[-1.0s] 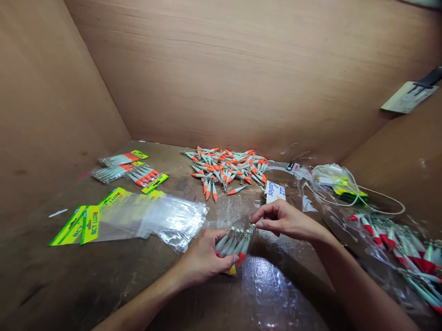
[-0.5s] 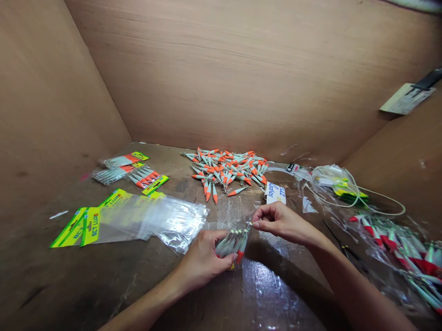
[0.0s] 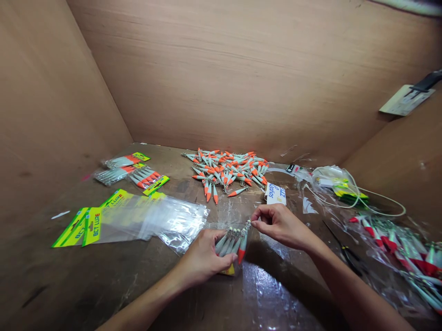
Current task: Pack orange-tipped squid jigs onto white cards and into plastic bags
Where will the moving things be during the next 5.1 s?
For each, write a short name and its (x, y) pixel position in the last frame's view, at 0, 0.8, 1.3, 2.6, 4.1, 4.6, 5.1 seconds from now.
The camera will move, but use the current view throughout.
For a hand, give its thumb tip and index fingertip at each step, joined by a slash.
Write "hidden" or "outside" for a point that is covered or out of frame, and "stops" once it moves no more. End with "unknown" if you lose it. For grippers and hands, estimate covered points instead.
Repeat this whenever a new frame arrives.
clear yellow-header bag of squid jigs: (227, 248) (226, 245) (224, 245) (222, 244) (208, 236) stops
orange-tipped squid jig: (243, 244) (244, 238) (243, 237) (246, 227) (251, 238) (246, 254) (247, 245)
left hand: (234, 256)/(232, 255) (234, 253)/(235, 248) (233, 253)/(235, 246) (231, 255)/(230, 249) (223, 230)/(217, 226) (221, 226)/(216, 222) (220, 226)/(216, 221)
right hand: (255, 223)/(255, 227) (257, 220)/(258, 224) (258, 219)/(258, 222) (265, 213)/(262, 215) (264, 217)/(265, 219) (258, 235)/(257, 237) (259, 227)/(257, 229)

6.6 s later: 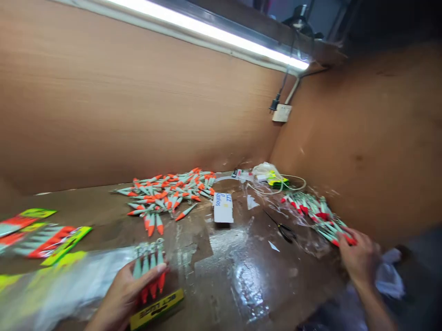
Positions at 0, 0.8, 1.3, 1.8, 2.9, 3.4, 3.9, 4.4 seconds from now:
clear yellow-header bag of squid jigs: (151, 280) (142, 287) (141, 284) (137, 288) (142, 290) (139, 293) (148, 306) (164, 302)
orange-tipped squid jig: hidden hidden hidden hidden (165, 175) (167, 175) (187, 245) (197, 273)
left hand: (167, 262)/(165, 259) (155, 270)/(156, 269) (153, 271)/(155, 266) (152, 273)/(153, 270) (156, 277)/(156, 271) (156, 278)/(155, 274) (165, 304)/(165, 292) (175, 313)/(185, 276)
right hand: (337, 231)/(339, 229) (186, 175)/(185, 176) (164, 183)/(162, 183) (160, 185)/(161, 187) (173, 167)/(168, 167) (177, 165)/(177, 164) (198, 224)/(195, 223) (209, 254)/(206, 253)

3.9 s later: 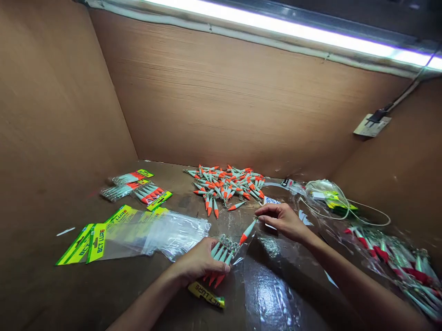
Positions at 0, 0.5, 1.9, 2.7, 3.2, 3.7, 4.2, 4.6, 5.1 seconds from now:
clear yellow-header bag of squid jigs: (216, 267) (226, 270) (224, 267) (227, 270) (227, 271) (228, 268) stops
orange-tipped squid jig: (247, 232) (251, 261) (238, 268) (239, 268) (236, 273) (234, 274) (237, 276) (236, 274) (232, 278)
left hand: (230, 272)/(228, 263) (236, 284)/(241, 258) (225, 269)/(232, 242) (244, 254)/(244, 252) (244, 254)/(246, 255) (225, 268)/(232, 257) (223, 272)/(228, 265) (225, 275)/(230, 268) (225, 284)/(231, 264)
right hand: (260, 217)/(255, 215) (264, 249)/(259, 246) (253, 253)/(247, 252) (254, 252)/(248, 251) (252, 255)/(245, 256) (253, 265)/(248, 259) (253, 264)/(250, 266) (254, 269)/(249, 263) (253, 266)/(251, 268)

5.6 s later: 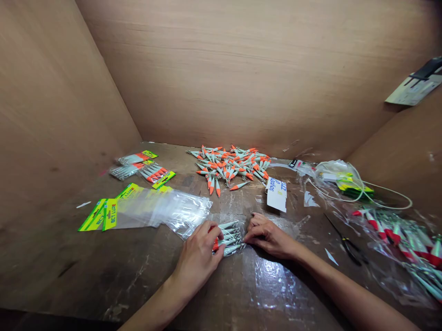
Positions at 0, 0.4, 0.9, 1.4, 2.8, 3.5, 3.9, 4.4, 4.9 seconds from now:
clear yellow-header bag of squid jigs: (222, 240) (221, 241) (221, 241) (223, 241) (225, 217) (223, 219) (222, 223) stops
left hand: (220, 243)/(223, 241) (221, 255)/(226, 244) (222, 253)/(225, 241) (225, 251)/(225, 238) (237, 216)/(232, 210) (235, 222)/(232, 216) (235, 222)/(231, 221) (236, 230)/(234, 223) (236, 227)/(233, 220)
right hand: (247, 242)/(245, 245) (247, 246)/(245, 246) (246, 249)/(249, 247) (245, 243)/(239, 223) (244, 196)/(239, 195) (246, 210)/(247, 210) (248, 210)/(251, 213) (252, 207)/(253, 210) (245, 215)/(246, 211)

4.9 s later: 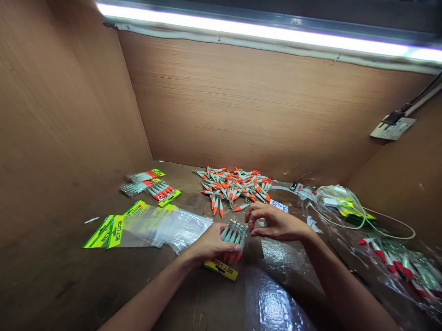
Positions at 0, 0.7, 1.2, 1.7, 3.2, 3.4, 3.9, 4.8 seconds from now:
clear yellow-header bag of squid jigs: (229, 247) (229, 244) (230, 238) (234, 237) (231, 254) (230, 252) (235, 264) (236, 282)
left hand: (242, 250)/(239, 243) (241, 244)/(238, 237) (239, 232)/(237, 226) (238, 231)/(240, 227) (228, 220)/(234, 217) (228, 216)/(233, 209) (237, 230)/(236, 235) (236, 266)/(240, 244)
right hand: (252, 236)/(252, 233) (247, 225)/(250, 225) (246, 206)/(246, 189) (245, 210)/(247, 214) (230, 209)/(227, 212) (239, 209)/(240, 194) (246, 234)/(243, 232) (245, 248)/(241, 248)

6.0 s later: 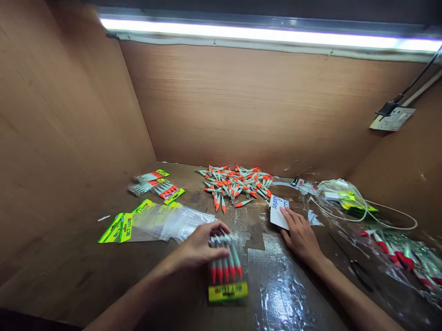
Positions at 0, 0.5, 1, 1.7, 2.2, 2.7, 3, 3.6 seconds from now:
clear yellow-header bag of squid jigs: (226, 267) (155, 178) stops
white card with blue lettering: (279, 212) (246, 233) (235, 237) (234, 225) (233, 227) (236, 227) (236, 229) (238, 233)
orange-tipped squid jig: (243, 203) (243, 203) (239, 200) (243, 225) (239, 230) (233, 236) (234, 237) (236, 243)
left hand: (227, 251)/(226, 234) (240, 255)/(235, 210) (228, 255)/(230, 217) (225, 238)/(229, 213) (224, 240)/(232, 215) (224, 241)/(231, 214) (224, 243)/(231, 215) (227, 246)/(235, 220)
right hand: (285, 226)/(280, 208) (265, 226)/(259, 234) (243, 201)/(237, 199) (253, 225)/(250, 223) (240, 235)/(238, 235) (240, 175)/(242, 176) (233, 178)/(236, 175) (268, 191)/(270, 193)

